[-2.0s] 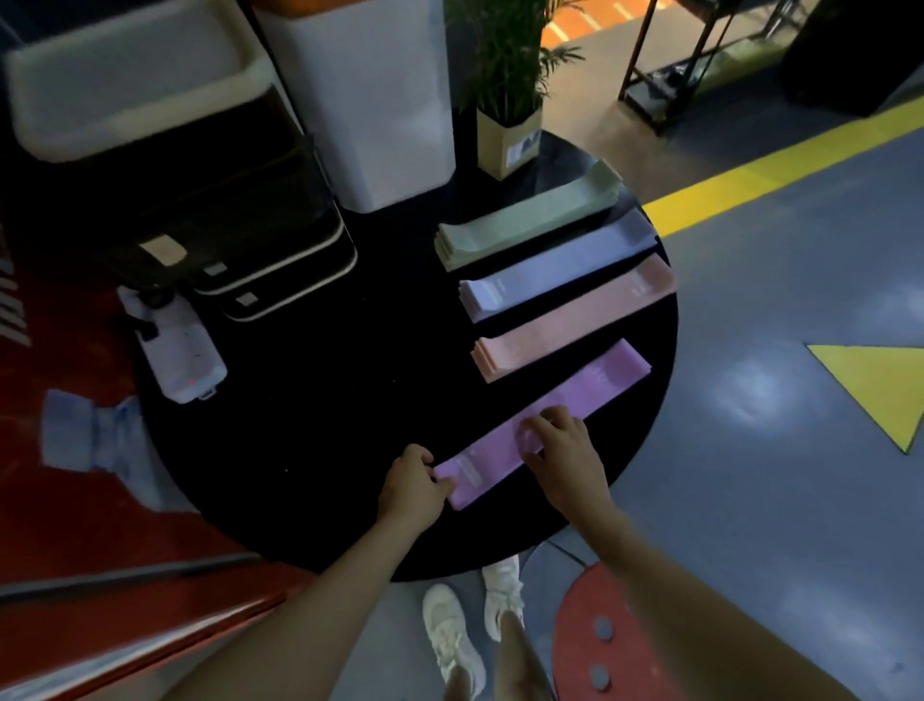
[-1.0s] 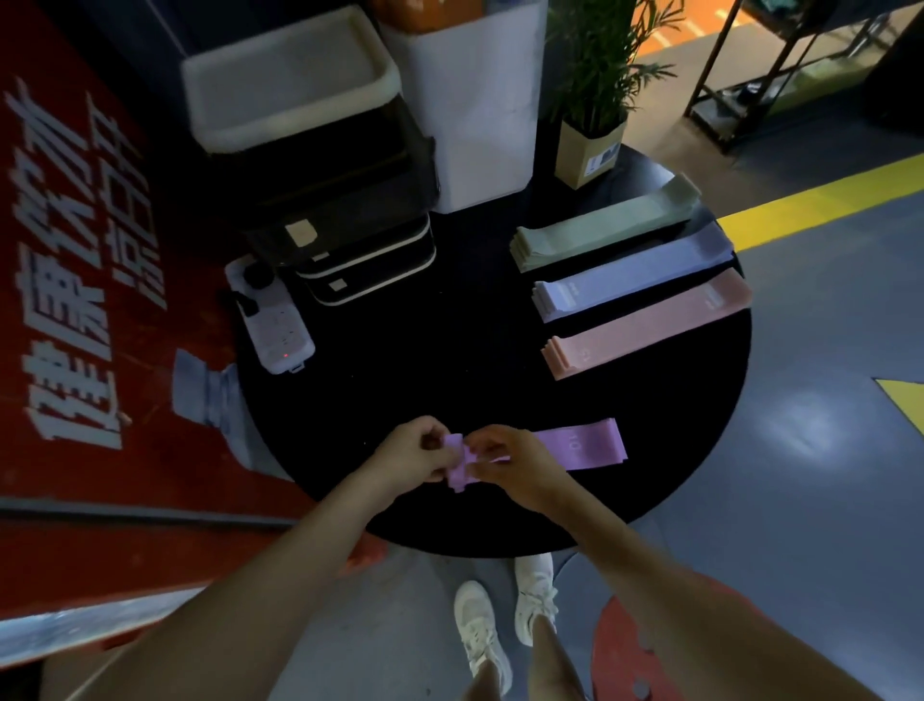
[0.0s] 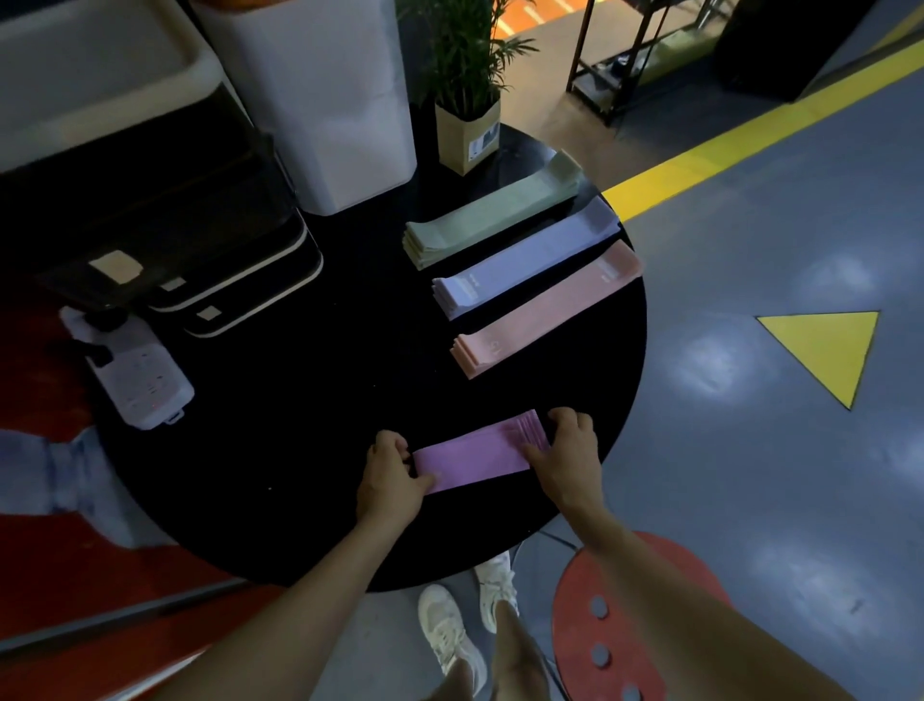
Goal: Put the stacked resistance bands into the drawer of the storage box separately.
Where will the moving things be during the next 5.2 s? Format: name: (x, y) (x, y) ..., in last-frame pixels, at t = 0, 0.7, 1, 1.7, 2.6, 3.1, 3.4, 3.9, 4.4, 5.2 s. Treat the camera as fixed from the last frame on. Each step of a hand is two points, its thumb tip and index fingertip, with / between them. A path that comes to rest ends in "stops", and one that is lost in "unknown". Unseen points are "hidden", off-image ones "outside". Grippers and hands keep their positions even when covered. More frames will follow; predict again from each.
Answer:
stack of purple resistance bands: (479, 452) (461, 435) (395, 343) (102, 144) (70, 138) (70, 138) (70, 138) hidden hidden hidden
dark translucent drawer: (162, 217) (162, 217) (162, 217) (162, 217) (158, 226) (145, 193) (127, 167) (124, 150) (153, 181) (158, 181)
dark translucent drawer: hidden hidden hidden hidden hidden hidden outside outside outside (147, 211)
left hand: (434, 471)/(407, 446) (412, 451)/(404, 432) (339, 361)/(325, 338) (27, 178)/outside (85, 284)/outside (53, 246)/(5, 221) (26, 208)/outside (27, 180)/outside (50, 212)/outside (140, 280)/(67, 257)
right hand: (523, 440)/(550, 413) (515, 435)/(518, 426) (473, 336)/(481, 332) (197, 118)/(213, 110) (258, 208)/(283, 139) (229, 161)/(243, 129) (213, 143)/(232, 110) (188, 113)/(199, 67) (217, 134)/(236, 98) (265, 228)/(275, 185)

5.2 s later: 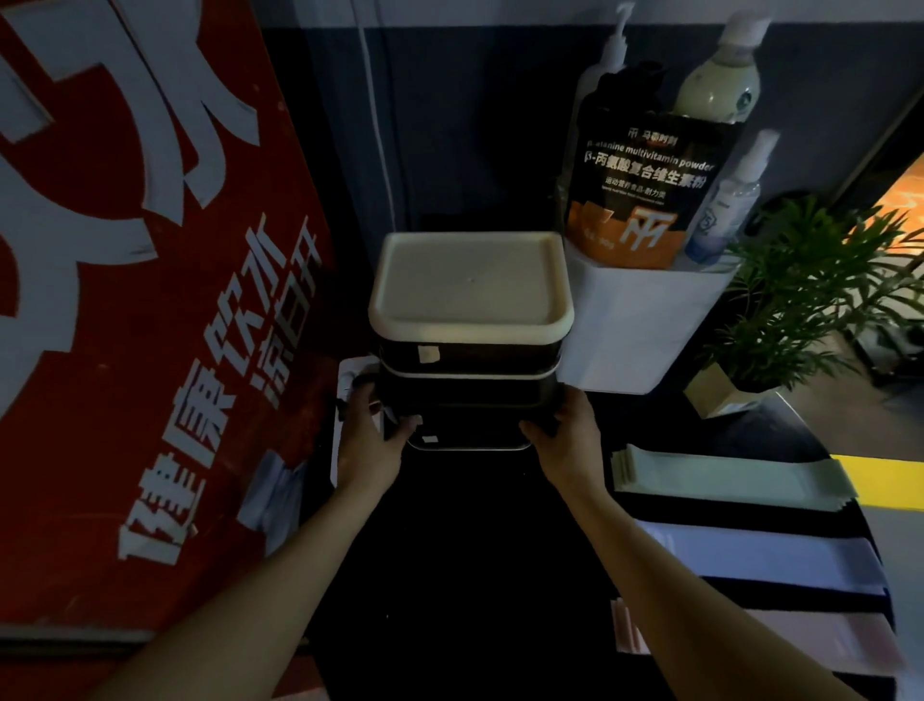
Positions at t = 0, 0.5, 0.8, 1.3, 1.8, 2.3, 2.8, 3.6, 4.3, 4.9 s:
stack of pink resistance bands: (787, 639) (787, 639) (787, 639) (787, 639) (783, 642) (759, 642) (696, 653) (689, 640) (687, 644) (679, 595)
dark translucent drawer: (471, 419) (462, 448) (467, 455) (467, 445) stops
left hand: (416, 415)/(385, 374) (406, 455)/(377, 416) (401, 478)/(367, 434) (528, 577)/(515, 546) (644, 623)/(626, 625) (616, 623)/(617, 614) (588, 605)/(583, 592) (630, 632)/(602, 584) (639, 636)/(620, 617) (630, 586)/(623, 561)
right hand: (522, 421)/(547, 387) (525, 470)/(554, 434) (539, 481)/(569, 445) (660, 622)/(667, 598) (708, 652)/(707, 628) (695, 652)/(684, 638) (577, 638)/(580, 611) (741, 665)/(753, 661) (729, 668)/(731, 672) (730, 631)/(740, 624)

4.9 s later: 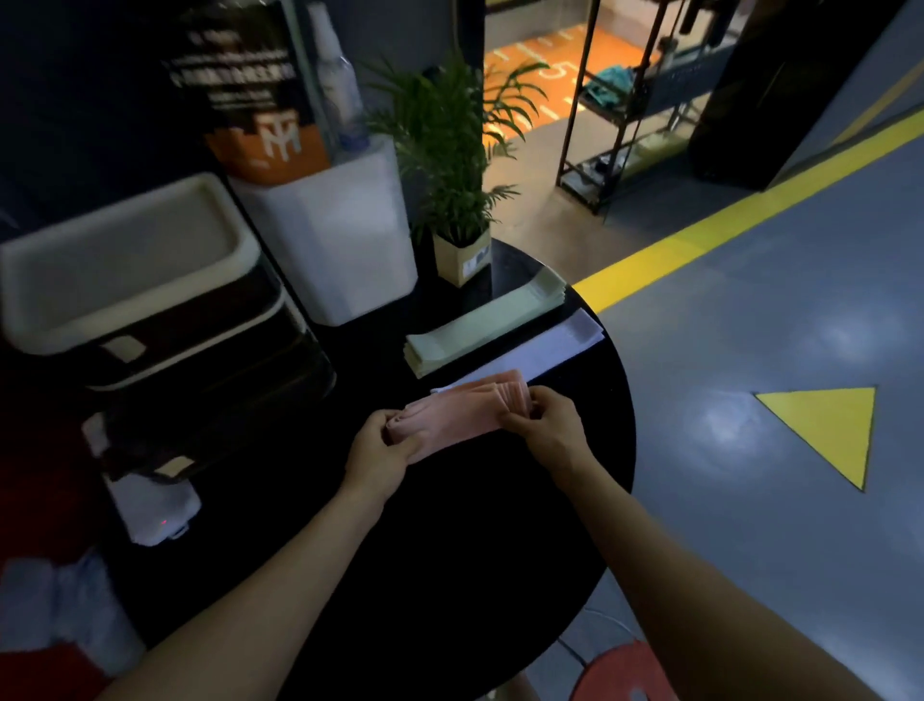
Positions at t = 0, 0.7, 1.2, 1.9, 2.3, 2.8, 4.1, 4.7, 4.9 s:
stack of pink resistance bands: (459, 413) (220, 348) (227, 391) (221, 397) (221, 397) hidden hidden hidden hidden
dark translucent drawer: (219, 415) (219, 415) (219, 415) (219, 421) (226, 405) (220, 370) (214, 365) stops
dark translucent drawer: hidden hidden hidden hidden hidden (229, 390) (247, 396) (258, 434) (256, 435)
left hand: (426, 432)/(414, 418) (161, 371)/(122, 360) (179, 398)/(155, 404) (142, 473)/(82, 447) (139, 455)/(126, 444) (139, 409)/(97, 391) (197, 435)/(164, 425) (203, 495)/(178, 490) (203, 501)/(173, 484)
right hand: (499, 413)/(506, 405) (269, 342)/(292, 331) (251, 376)/(271, 362) (310, 368)/(309, 342) (299, 374)/(309, 337) (282, 341)/(280, 288) (307, 378)/(314, 351) (329, 426)/(347, 399) (331, 427)/(345, 402)

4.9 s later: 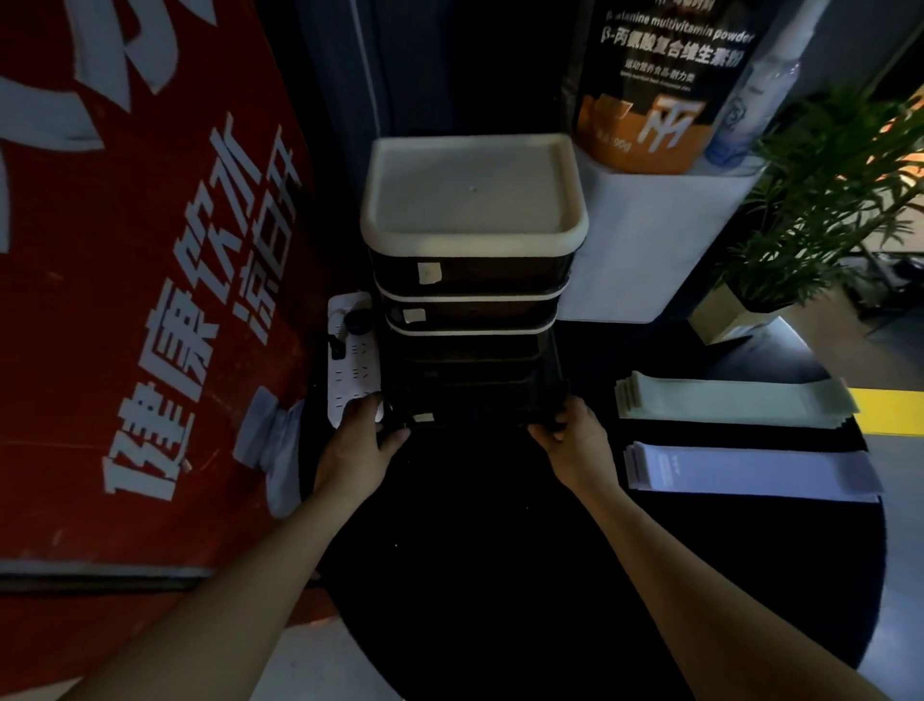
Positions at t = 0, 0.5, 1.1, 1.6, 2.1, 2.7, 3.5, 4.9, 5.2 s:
stack of blue resistance bands: (752, 471) (752, 471) (752, 471) (755, 463) (709, 474) (767, 492) (746, 486) (778, 481) (684, 440)
left hand: (403, 427)/(386, 397) (453, 484)/(446, 449) (636, 475)/(604, 453) (644, 472)/(643, 478) (600, 470)/(591, 466) (662, 465)/(647, 462) (663, 494)/(625, 468) (660, 471)/(638, 436) (574, 414)/(557, 380)
right hand: (532, 426)/(552, 408) (565, 488)/(585, 469) (719, 472)/(727, 458) (728, 473)/(740, 459) (679, 487)/(684, 467) (674, 460)/(656, 466) (749, 493)/(765, 487) (735, 478)/(755, 478) (657, 428)/(683, 439)

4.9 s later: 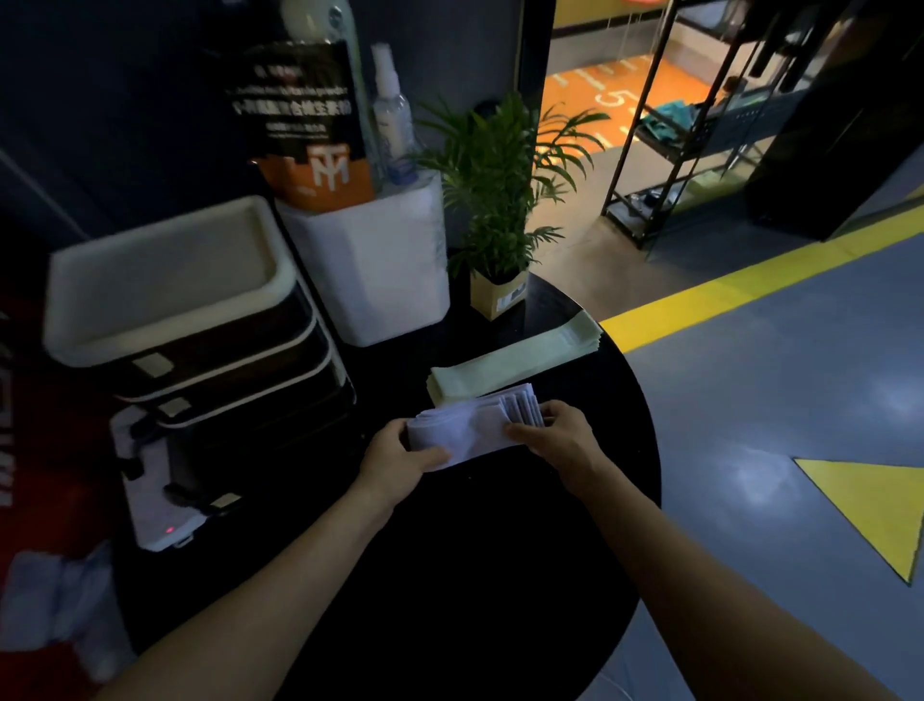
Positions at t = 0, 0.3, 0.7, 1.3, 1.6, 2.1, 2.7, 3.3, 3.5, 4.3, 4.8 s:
stack of blue resistance bands: (472, 426) (333, 438) (198, 443) (189, 446) (158, 457) (127, 434) (127, 434) hidden hidden hidden hidden
dark translucent drawer: (263, 457) (263, 457) (263, 457) (263, 457) (263, 457) (273, 464) (259, 423) (259, 409) stops
dark translucent drawer: hidden hidden hidden hidden hidden hidden hidden (269, 427) (269, 427) (285, 438) (289, 471)
left hand: (444, 449)/(428, 426) (338, 437)/(324, 411) (240, 446)/(224, 422) (241, 457)/(213, 454) (222, 472)/(220, 444) (209, 508)/(224, 472) (190, 457)/(164, 420) (196, 428)/(153, 411) (198, 429)/(154, 410) (245, 468)/(196, 446) (246, 514)/(210, 497)
right hand: (501, 428)/(519, 420) (411, 418)/(427, 419) (309, 416)/(331, 422) (295, 432)/(320, 421) (300, 427)/(320, 413) (331, 447)/(315, 429) (317, 400)/(319, 368) (311, 377)/(327, 351) (314, 380)/(328, 351) (336, 422)/(345, 395) (345, 466)/(360, 429)

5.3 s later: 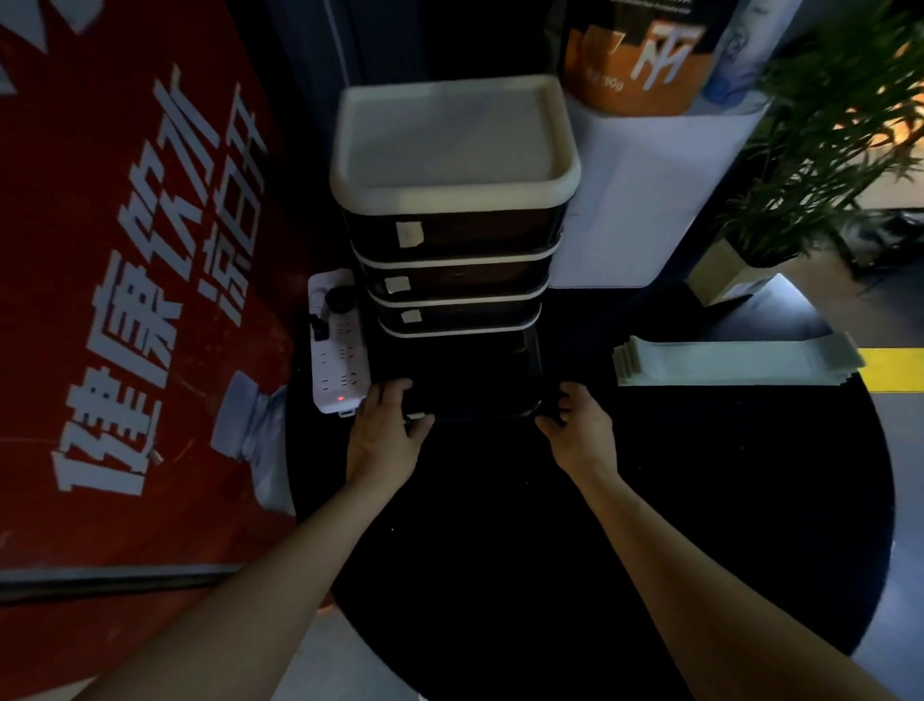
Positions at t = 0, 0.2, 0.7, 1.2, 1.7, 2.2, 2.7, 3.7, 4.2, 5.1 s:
stack of green resistance bands: (738, 361) (738, 361) (738, 361) (729, 361) (735, 360) (654, 387) (676, 397) (689, 392) (689, 395) (673, 387)
left hand: (429, 410)/(409, 377) (493, 396)/(482, 368) (640, 364)/(620, 348) (638, 358)/(604, 367) (643, 363)/(634, 361) (590, 373)/(568, 370) (645, 359)/(619, 359) (659, 395)/(612, 392) (653, 397)/(619, 395) (648, 403)/(617, 372)
right hand: (540, 416)/(560, 383) (584, 403)/(598, 380) (699, 367)/(705, 351) (732, 369)/(741, 352) (731, 370)/(739, 348) (646, 401)/(644, 390) (654, 371)/(639, 371) (733, 386)/(748, 388) (725, 398)/(735, 404) (706, 398)/(718, 394)

